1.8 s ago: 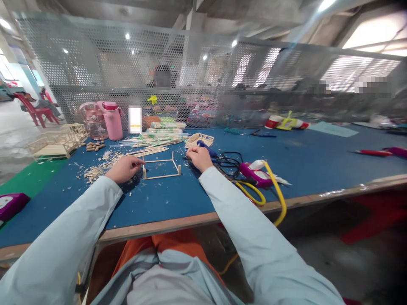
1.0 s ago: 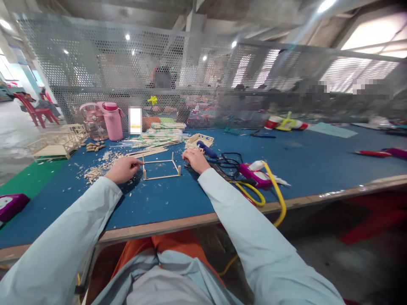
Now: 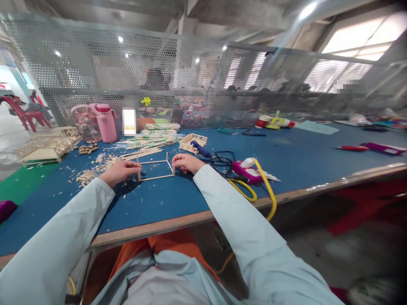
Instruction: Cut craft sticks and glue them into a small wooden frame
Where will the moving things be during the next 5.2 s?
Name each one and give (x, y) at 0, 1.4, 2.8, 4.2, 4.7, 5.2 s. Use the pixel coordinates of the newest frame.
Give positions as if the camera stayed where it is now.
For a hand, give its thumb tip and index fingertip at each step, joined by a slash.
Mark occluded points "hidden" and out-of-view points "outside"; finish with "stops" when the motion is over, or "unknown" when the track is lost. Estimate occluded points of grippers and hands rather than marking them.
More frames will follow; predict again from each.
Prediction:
small wooden stick frame: (155, 169) (156, 161) (161, 160) (156, 160) stops
left hand: (143, 170)/(142, 169) (144, 154)/(147, 154) (153, 182)/(155, 181) (154, 157)/(148, 152) (125, 145)/(124, 141) (130, 160)/(139, 152)
right hand: (171, 166)/(174, 163) (161, 162)/(165, 162) (176, 156)/(173, 160) (161, 155)/(162, 148) (182, 150)/(178, 147) (179, 152)/(170, 148)

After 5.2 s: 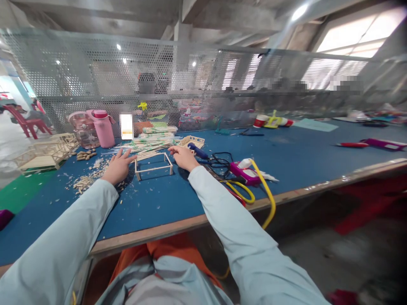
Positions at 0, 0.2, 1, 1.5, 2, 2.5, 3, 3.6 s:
small wooden stick frame: (153, 164) (153, 164) (150, 164) (144, 156) (139, 169) (160, 175) (159, 176) (156, 169)
left hand: (127, 165)/(137, 156) (127, 166)/(137, 155) (126, 174)/(130, 167) (137, 155)/(133, 142) (130, 153)/(131, 159) (137, 175)/(140, 168) (154, 163)/(150, 157) (138, 181)/(144, 176)
right hand: (176, 155)/(167, 151) (176, 155)/(170, 152) (167, 175)/(166, 174) (152, 155)/(152, 158) (165, 152)/(163, 141) (180, 160)/(176, 158) (163, 169)/(169, 157) (170, 170)/(177, 174)

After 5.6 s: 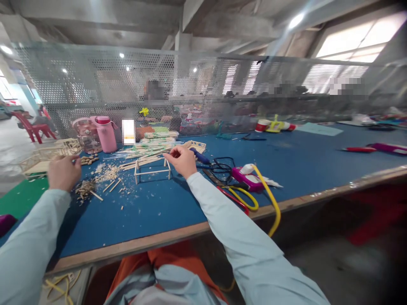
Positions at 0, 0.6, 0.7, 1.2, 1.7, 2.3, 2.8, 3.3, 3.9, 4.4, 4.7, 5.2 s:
small wooden stick frame: (152, 168) (153, 170) (153, 170) (152, 169) (153, 169) (152, 169) (152, 169) (149, 168) (152, 168) (156, 167) (168, 172) (164, 167)
left hand: (92, 156)/(92, 158) (148, 168)/(148, 172) (142, 165)/(143, 169) (141, 170)/(139, 179) (140, 171)/(139, 178) (130, 163)/(133, 157) (128, 172)/(138, 154) (126, 170)/(134, 154) (134, 169)/(139, 167) (137, 174)/(138, 156) (133, 168)/(135, 160) (149, 163)/(150, 162)
right hand: (165, 154)/(169, 157) (152, 164)/(154, 164) (157, 159)/(159, 161) (161, 168)/(168, 177) (161, 168)/(168, 176) (173, 154)/(171, 159) (164, 163)/(160, 161) (177, 148)/(172, 147) (167, 163)/(165, 160) (169, 159)/(172, 158) (174, 150)/(176, 155) (178, 163)/(177, 163)

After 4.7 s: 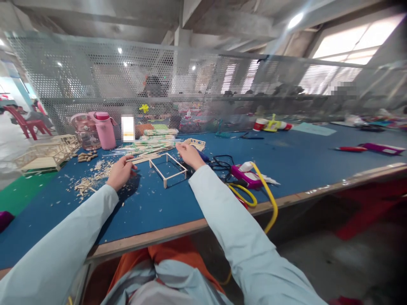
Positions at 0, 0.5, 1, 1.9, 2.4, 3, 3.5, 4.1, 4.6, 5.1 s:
small wooden stick frame: (168, 169) (164, 164) (162, 167) (157, 169) (157, 169) (157, 169) (158, 170) (158, 169) (141, 173) (138, 176)
red and yellow handled scissors: (237, 192) (237, 192) (237, 192) (237, 192) (237, 192) (224, 187) (220, 186) (205, 179) (185, 180) (174, 181)
left hand: (134, 165)/(135, 156) (149, 160)/(150, 159) (146, 169)/(144, 162) (139, 164)/(144, 156) (133, 165)/(138, 156) (134, 167)/(137, 160) (139, 164)/(145, 160) (138, 181)/(147, 176) (139, 155)/(140, 161) (128, 153)/(139, 166)
right hand: (174, 147)/(177, 152) (178, 160)/(178, 160) (176, 161)/(181, 169) (167, 164)/(161, 162) (208, 173)/(206, 174) (229, 192)/(226, 184) (217, 197)/(215, 186) (195, 185)/(198, 180) (172, 187)/(171, 180) (168, 183)/(164, 181)

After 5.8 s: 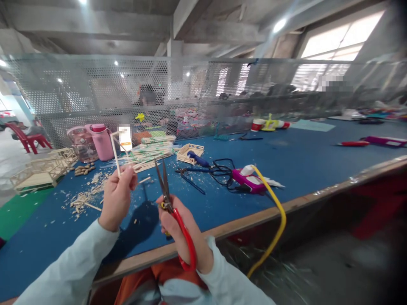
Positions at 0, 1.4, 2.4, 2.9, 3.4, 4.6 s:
small wooden stick frame: (127, 158) (143, 184) (146, 190) (148, 191) stops
red and yellow handled scissors: (169, 207) (192, 187) (195, 184) (193, 178) (192, 178) (177, 166)
left hand: (132, 165)/(139, 167) (158, 198)/(154, 196) (132, 172)/(140, 185) (132, 175)/(128, 185) (156, 183)/(144, 171) (133, 189)/(127, 194)
right hand: (162, 213)/(157, 203) (179, 185)/(179, 181) (183, 181)/(184, 178) (182, 176)/(183, 174) (181, 176)/(181, 176) (166, 174)/(169, 166)

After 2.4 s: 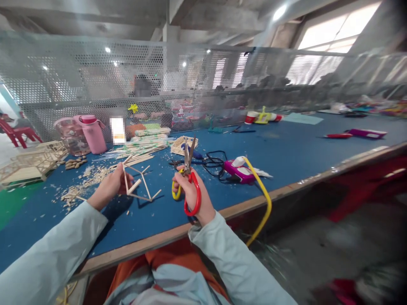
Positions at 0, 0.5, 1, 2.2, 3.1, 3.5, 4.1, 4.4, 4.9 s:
small wooden stick frame: (140, 182) (142, 183) (143, 183) (143, 183) (147, 153) (143, 153) (112, 149) (111, 148) (112, 144)
red and yellow handled scissors: (187, 175) (186, 169) (185, 168) (171, 157) (159, 166) (157, 164) (145, 169) (145, 170) (148, 173)
left hand: (126, 164)/(134, 177) (125, 167)/(122, 177) (150, 175)/(138, 164) (126, 181)/(121, 186) (143, 171)/(140, 167) (150, 167)/(149, 172) (133, 154)/(134, 159) (134, 154)/(136, 158) (136, 156)/(137, 160)
right hand: (176, 173)/(178, 169) (175, 167)/(177, 165) (173, 167)/(175, 167) (160, 166)/(163, 158) (150, 166)/(153, 163) (144, 164)/(150, 162) (136, 178)/(138, 170) (136, 178)/(136, 169) (147, 182)/(140, 176)

